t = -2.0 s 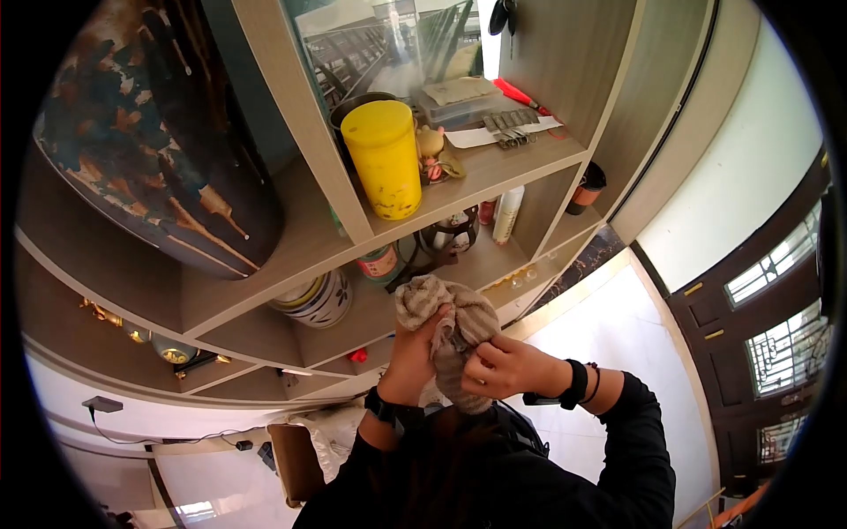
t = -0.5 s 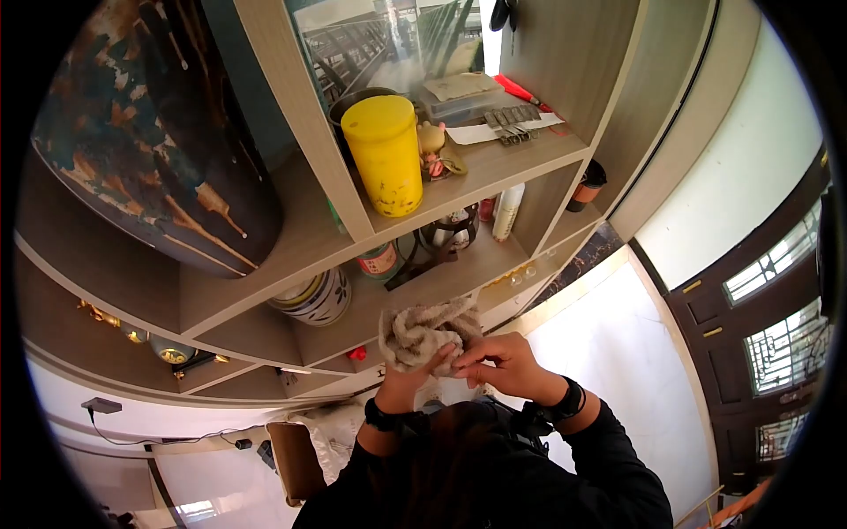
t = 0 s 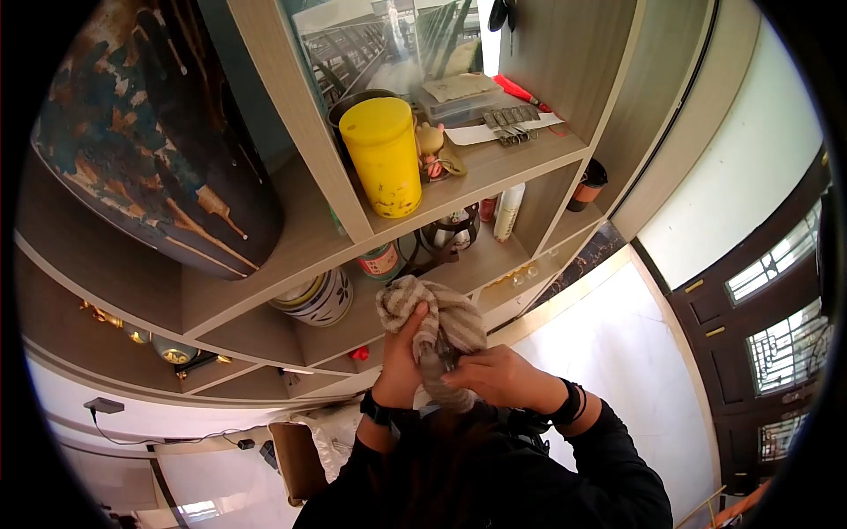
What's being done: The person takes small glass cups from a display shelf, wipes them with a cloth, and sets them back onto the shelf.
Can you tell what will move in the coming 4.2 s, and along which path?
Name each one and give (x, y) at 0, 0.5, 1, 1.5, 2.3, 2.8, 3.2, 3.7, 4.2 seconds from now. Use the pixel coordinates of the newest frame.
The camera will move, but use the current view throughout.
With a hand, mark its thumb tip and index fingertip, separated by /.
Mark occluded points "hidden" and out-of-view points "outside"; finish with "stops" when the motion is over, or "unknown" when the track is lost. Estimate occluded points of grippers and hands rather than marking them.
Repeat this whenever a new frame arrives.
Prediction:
striped beige cloth: (434, 324) (430, 340) (424, 333) (426, 330) (442, 325) (434, 316) (423, 323) (412, 357) (424, 346)
small clear glass cup: (447, 354) (449, 364) (455, 365) (469, 332) (467, 275) (464, 273) (436, 282) (414, 300) (433, 299)
left hand: (424, 314)/(423, 298) (451, 341)/(428, 322) (406, 326)/(412, 308) (428, 322)/(429, 305) (452, 332)/(440, 299) (451, 328)/(415, 280) (416, 332)/(403, 311) (401, 335)/(393, 324) (428, 337)/(411, 309)
right hand: (459, 387)/(451, 379) (466, 385)/(448, 374) (471, 388)/(459, 383) (486, 358)/(484, 343) (463, 325)/(461, 294) (459, 301)/(460, 296) (434, 311)/(438, 307) (413, 340)/(412, 325) (436, 343)/(428, 321)

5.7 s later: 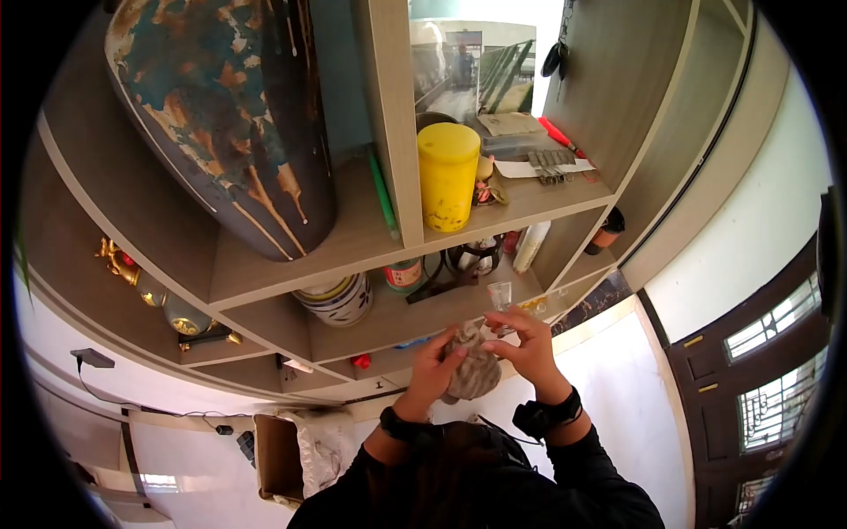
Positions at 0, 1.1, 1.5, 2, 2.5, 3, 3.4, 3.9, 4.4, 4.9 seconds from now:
striped beige cloth: (471, 361) (465, 376) (464, 393) (442, 360) (450, 368) (426, 377) (397, 383) (393, 384) (395, 384) (387, 392)
small clear glass cup: (500, 298) (485, 321) (483, 339) (514, 342) (554, 378) (528, 355) (539, 348) (522, 345) (526, 332) (514, 317)
left hand: (465, 350)/(461, 325) (474, 370)/(465, 346) (464, 357)/(491, 355) (450, 354)/(450, 335) (459, 372)/(457, 347) (421, 366)/(415, 345) (387, 371)/(380, 355) (377, 366)/(370, 354) (380, 367)/(374, 354) (373, 374)/(367, 362)
right hand: (483, 346)/(486, 321) (482, 364)/(483, 348) (490, 371)/(486, 355) (519, 369)/(518, 362) (548, 381)/(570, 380) (542, 363)/(550, 356) (544, 362)/(536, 354) (530, 331)/(530, 329) (517, 319)/(522, 315) (517, 309)/(511, 305)

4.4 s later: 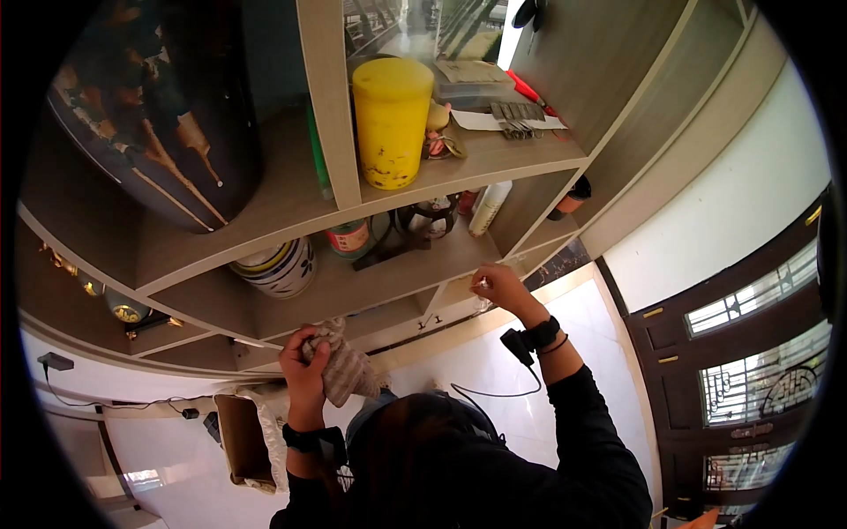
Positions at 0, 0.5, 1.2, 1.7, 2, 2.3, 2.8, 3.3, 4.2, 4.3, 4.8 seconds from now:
striped beige cloth: (343, 364) (335, 372) (341, 345) (414, 350) (414, 341) (419, 374) (356, 363) (334, 357) (421, 362) (431, 366) (493, 381)
small clear glass cup: (484, 302) (471, 285) (518, 291) (478, 333) (462, 330) (454, 339) (386, 340) (369, 348) (458, 351) (468, 348) (525, 370)
left hand: (326, 345)/(318, 331) (318, 353)/(312, 339) (328, 328)/(319, 314) (427, 361)/(423, 341) (437, 352)/(436, 333) (423, 365)/(430, 337) (357, 343)/(366, 318) (346, 348)/(352, 334) (435, 352)/(443, 332) (450, 349)/(453, 330) (506, 376)/(503, 356)
right hand: (474, 287)/(479, 282) (474, 276)/(467, 272) (524, 280)/(528, 275) (504, 321)/(513, 320) (484, 329)/(491, 332) (471, 340)/(477, 347) (392, 360)/(389, 332) (375, 353)/(372, 339) (468, 364)/(463, 344) (488, 363)/(478, 347) (520, 381)/(519, 362)

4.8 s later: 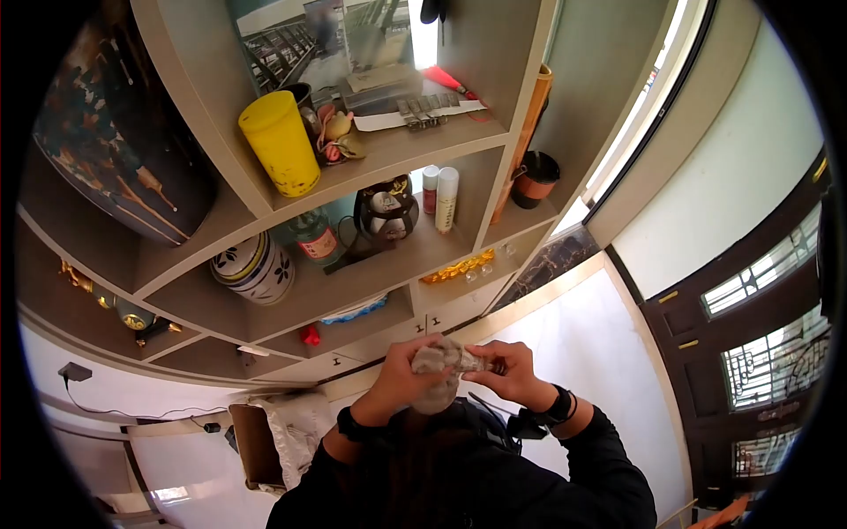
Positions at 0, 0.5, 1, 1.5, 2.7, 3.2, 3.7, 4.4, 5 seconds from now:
striped beige cloth: (435, 372) (447, 364) (408, 339) (427, 358) (443, 388) (435, 357) (455, 383) (441, 373) (397, 389)
small clear glass cup: (470, 361) (478, 351) (440, 332) (458, 348) (471, 363) (463, 366) (476, 369) (454, 384) (408, 384)
left hand: (448, 367)/(446, 346) (459, 360)/(457, 342) (425, 335)/(426, 318) (441, 357)/(444, 342) (457, 365)/(461, 361) (450, 372)/(455, 359) (463, 376)/(467, 375) (450, 388)/(453, 381) (404, 386)/(405, 390)
right hand: (465, 373)/(463, 353) (478, 357)/(474, 348) (438, 345)/(438, 322) (461, 357)/(456, 345) (490, 371)/(469, 365) (476, 356)/(468, 364) (490, 385)/(478, 367) (460, 384)/(456, 387) (415, 398)/(409, 382)

